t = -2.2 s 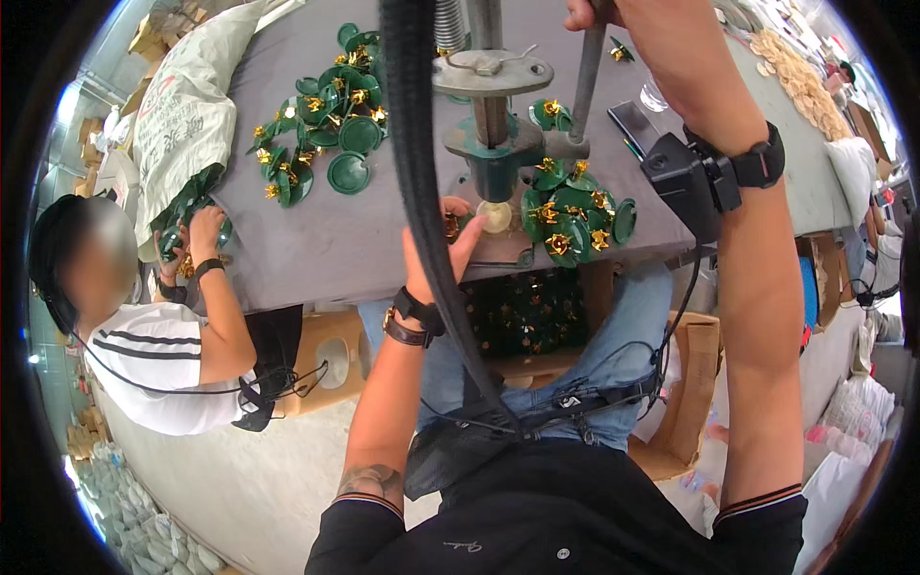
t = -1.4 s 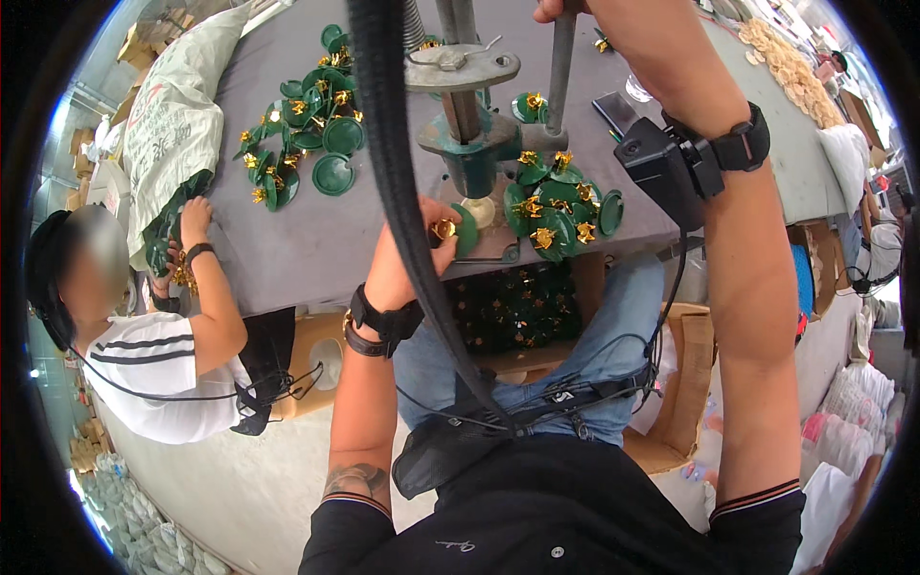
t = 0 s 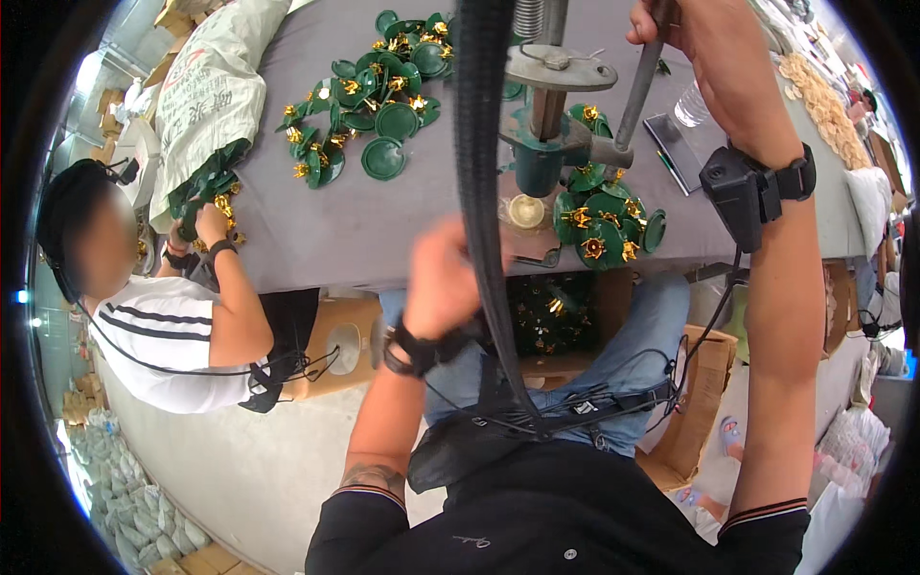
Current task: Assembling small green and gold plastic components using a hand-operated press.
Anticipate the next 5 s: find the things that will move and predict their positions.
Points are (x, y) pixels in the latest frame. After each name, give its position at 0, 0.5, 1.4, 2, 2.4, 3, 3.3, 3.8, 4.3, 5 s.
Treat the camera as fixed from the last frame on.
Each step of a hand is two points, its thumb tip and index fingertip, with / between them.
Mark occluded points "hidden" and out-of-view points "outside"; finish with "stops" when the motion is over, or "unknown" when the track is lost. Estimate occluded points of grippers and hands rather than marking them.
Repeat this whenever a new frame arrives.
metal press lever with red knob: (644, 72) (632, 74) (633, 74) (622, 227) (639, 74) (629, 69) (626, 75) (624, 72) (615, 218) (638, 75)
green disc with gold flower: (384, 158) (416, 202) (522, 219) (522, 220) (545, 319) hidden hidden hidden hidden hidden
green disc with gold flower: (397, 122) (397, 122) (397, 122) (397, 122) (397, 122) (412, 221) (433, 254) (519, 221) (525, 220) (542, 323)
left hand: (486, 233)/(474, 215) (414, 200)/(403, 198) (520, 216)/(510, 200) (528, 219)/(506, 205) (517, 277)/(506, 246) (399, 196)/(402, 188) (439, 234)/(433, 226) (517, 240)/(505, 222) (528, 222)/(504, 188) (503, 257)/(485, 232)
right hand: outside outside outside (620, 293)/(617, 287) outside outside outside outside (593, 328)/(594, 327) outside

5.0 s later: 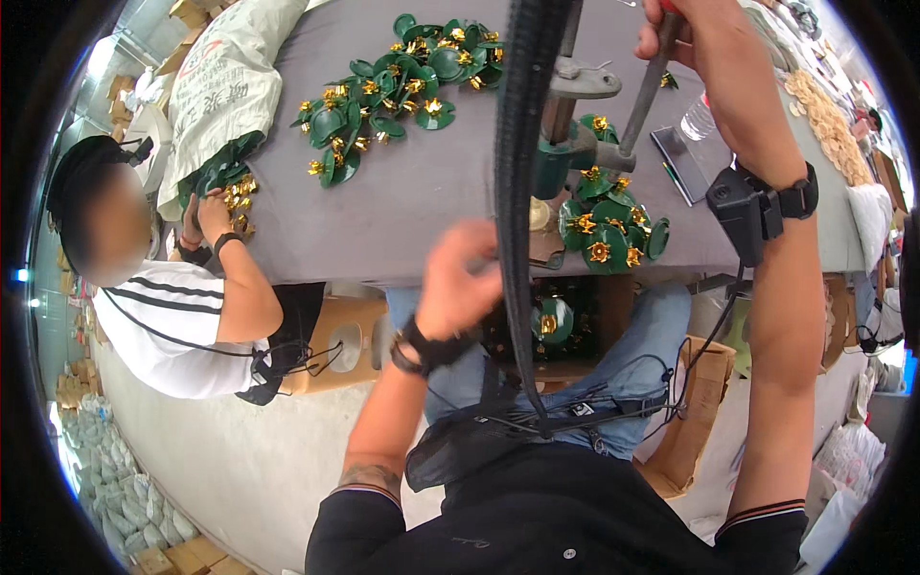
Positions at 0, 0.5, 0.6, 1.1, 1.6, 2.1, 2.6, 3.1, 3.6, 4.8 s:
metal press lever with red knob: (650, 86) (646, 81) (634, 81) (640, 84) (641, 133) (640, 94) (636, 83) (634, 92) (629, 83) hidden
green disc with gold flower: (388, 129) (434, 181) (424, 187) (479, 209) (527, 219) (525, 210) hidden hidden hidden hidden
green disc with gold flower: hidden hidden hidden hidden hidden (429, 160) (429, 160) (441, 198) (494, 220) hidden
left hand: (515, 255)/(499, 230) (415, 188)/(417, 174) (421, 226)/(422, 205) (463, 217)/(456, 201) (529, 219)/(511, 213) (528, 212)/(510, 208) (470, 227)/(474, 205) (429, 205)/(431, 184) (502, 223)/(496, 204) (519, 215)/(507, 206)
right hand: outside outside outside outside (667, 140)/(650, 124) (642, 23)/(630, 14) outside outside outside (582, 239)/(587, 225)

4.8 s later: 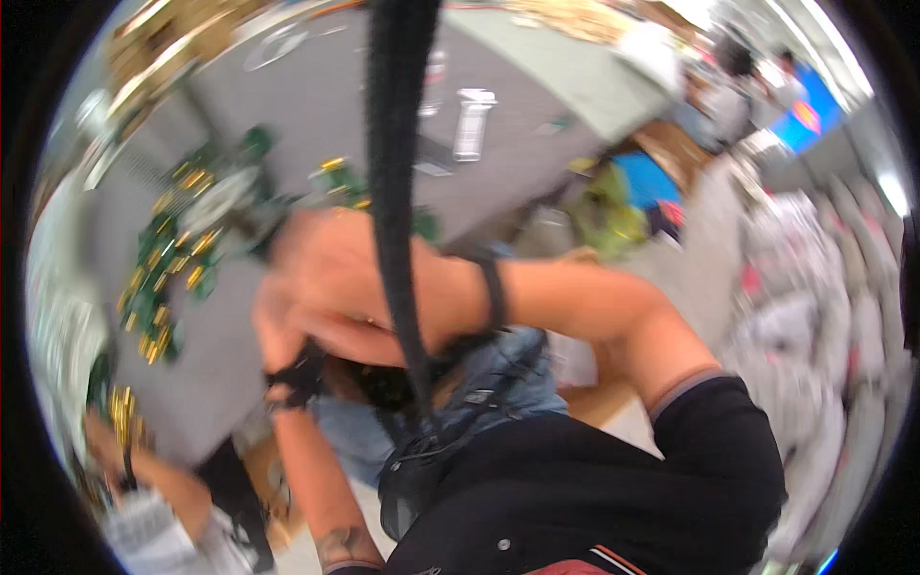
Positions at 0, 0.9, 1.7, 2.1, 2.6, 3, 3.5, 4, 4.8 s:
metal press lever with red knob: hidden (256, 78) (248, 87) (273, 89) (263, 102) (308, 135) (327, 201) (337, 229) (286, 97)
green disc with gold flower: hidden hidden hidden (194, 256) (231, 309) (315, 294) (330, 275) (335, 272) (311, 269)
left hand: (324, 280)/(312, 278) (353, 349)/(343, 332) (205, 278)/(186, 258) (214, 271)/(205, 261) (245, 311)/(235, 296) (321, 296)/(310, 282) (339, 275)/(317, 275) (334, 270)/(313, 278) (326, 268)/(309, 270)
right hand: (326, 296)/(319, 285) (234, 64)/(241, 59) (226, 63)/(228, 59) (240, 62)/(248, 55) (224, 81)/(237, 90) (260, 33)/(262, 42) (332, 218)/(319, 206) (332, 247)/(306, 230) (516, 205)/(485, 190)

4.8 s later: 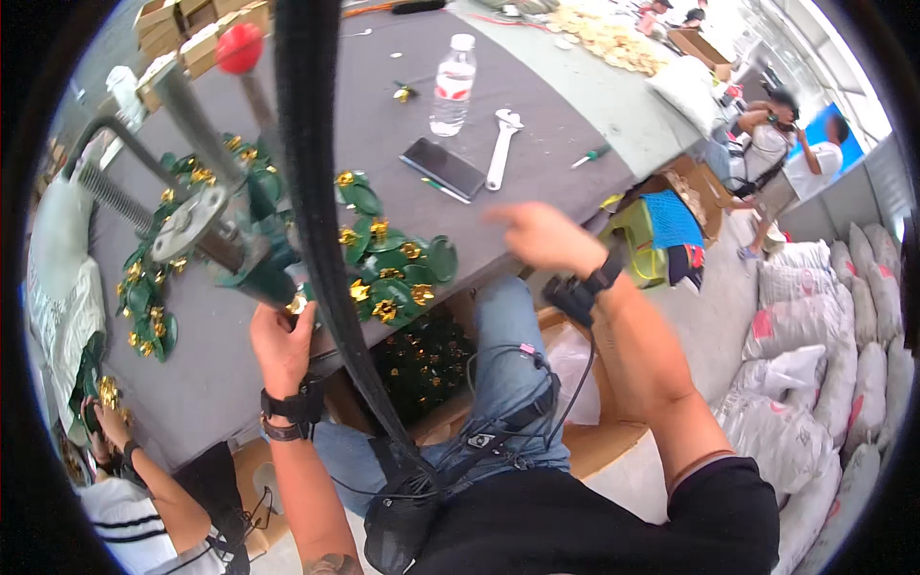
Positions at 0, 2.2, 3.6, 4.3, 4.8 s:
green disc with gold flower: (299, 302) (297, 308) (293, 319) stops
right hand: (520, 246)/(486, 227) (502, 325)/(507, 318) (508, 233)/(498, 228) (492, 297)/(479, 299) (498, 327)/(499, 327)

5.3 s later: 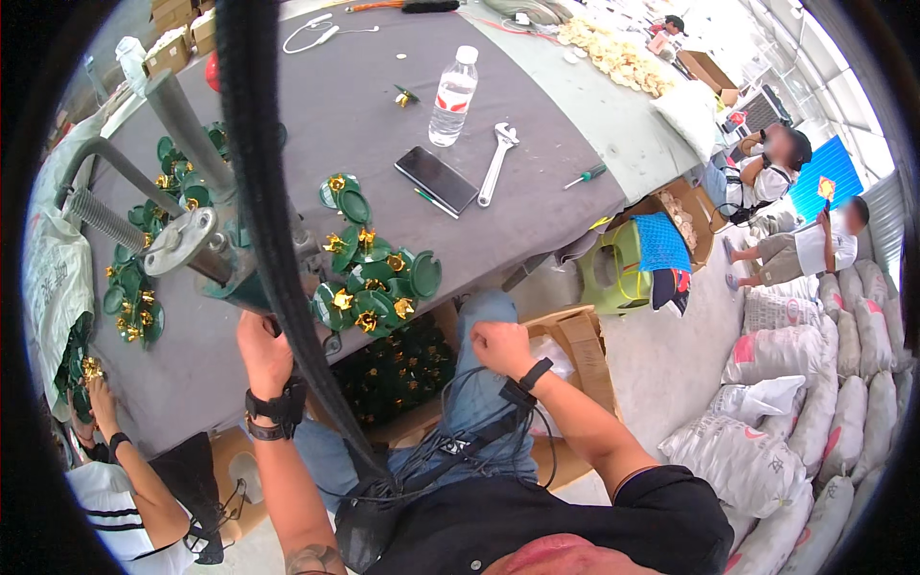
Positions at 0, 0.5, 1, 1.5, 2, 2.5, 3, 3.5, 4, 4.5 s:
metal press lever with red knob: (244, 144) (244, 144) (244, 144) (244, 144) (244, 144) (244, 144) (244, 144) (244, 144) (244, 144) (282, 168)
green disc with gold flower: (277, 319) (279, 340) hidden hidden hidden hidden hidden hidden hidden hidden
green disc with gold flower: hidden hidden hidden hidden (150, 370) (150, 370) (150, 370) (211, 383) (251, 366) (289, 325)
bunch of green discs with gold flowers: (374, 285) (374, 285) (374, 285) (384, 267) (374, 341) hidden hidden hidden hidden hidden
green disc with gold flower: (339, 190) (339, 190) (339, 190) (334, 189) (367, 274) (358, 309) (380, 411) hidden hidden hidden
left hand: (300, 306)/(285, 302) (294, 344)/(278, 337) (318, 391)/(309, 370) (424, 333)/(407, 279) (384, 383)/(394, 358) (365, 418)/(367, 406) (198, 385)/(181, 376) (218, 394)/(213, 379) (267, 357)/(242, 351) (305, 311)/(277, 296)
right hand: (482, 338)/(482, 337) (483, 338)/(482, 337) (478, 320)/(471, 315) (328, 212)/(328, 196) (368, 289)/(363, 283) (400, 314)/(383, 302) (393, 381)/(386, 376) (398, 330)/(391, 325) (406, 226)/(403, 231) (261, 26)/(260, 41)

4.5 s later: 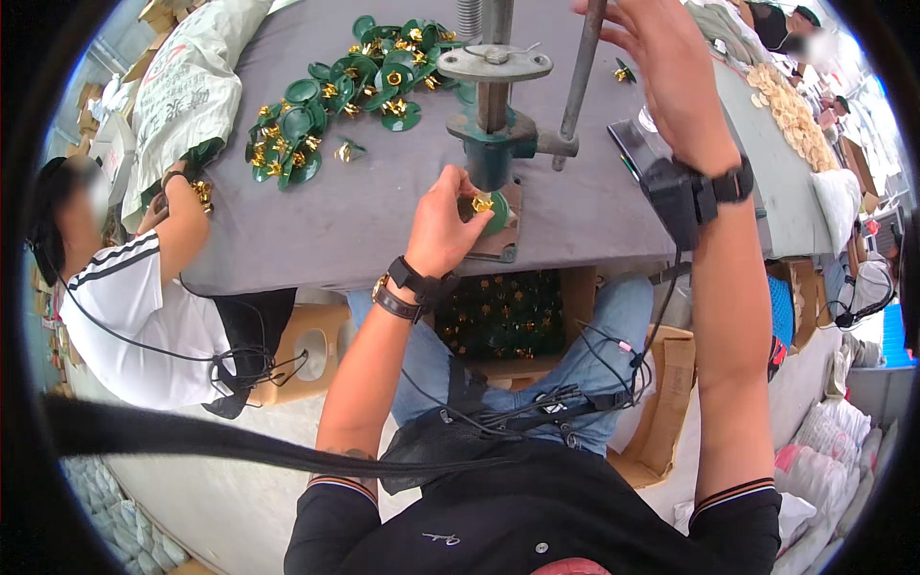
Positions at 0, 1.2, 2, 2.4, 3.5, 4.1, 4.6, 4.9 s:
metal press lever with red knob: (584, 66) (586, 41) (592, 43) (580, 48) (589, 35) (537, 197) (571, 38) (541, 40)
green disc with gold flower: (487, 210) (521, 295) hidden hidden hidden hidden hidden hidden
green disc with gold flower: (349, 149) (349, 149) (337, 165) (392, 226) (501, 199) (496, 195) (525, 255) (546, 299)
left hand: (493, 210)/(472, 184) (511, 312)/(510, 289) (330, 177)/(327, 167) (380, 243)/(378, 219) (485, 216)/(478, 195) (482, 212)/(473, 194) (493, 271)/(489, 248) (514, 314)/(533, 295)
right hand: outside outside outside outside outside (529, 313)/(527, 306) outside outside

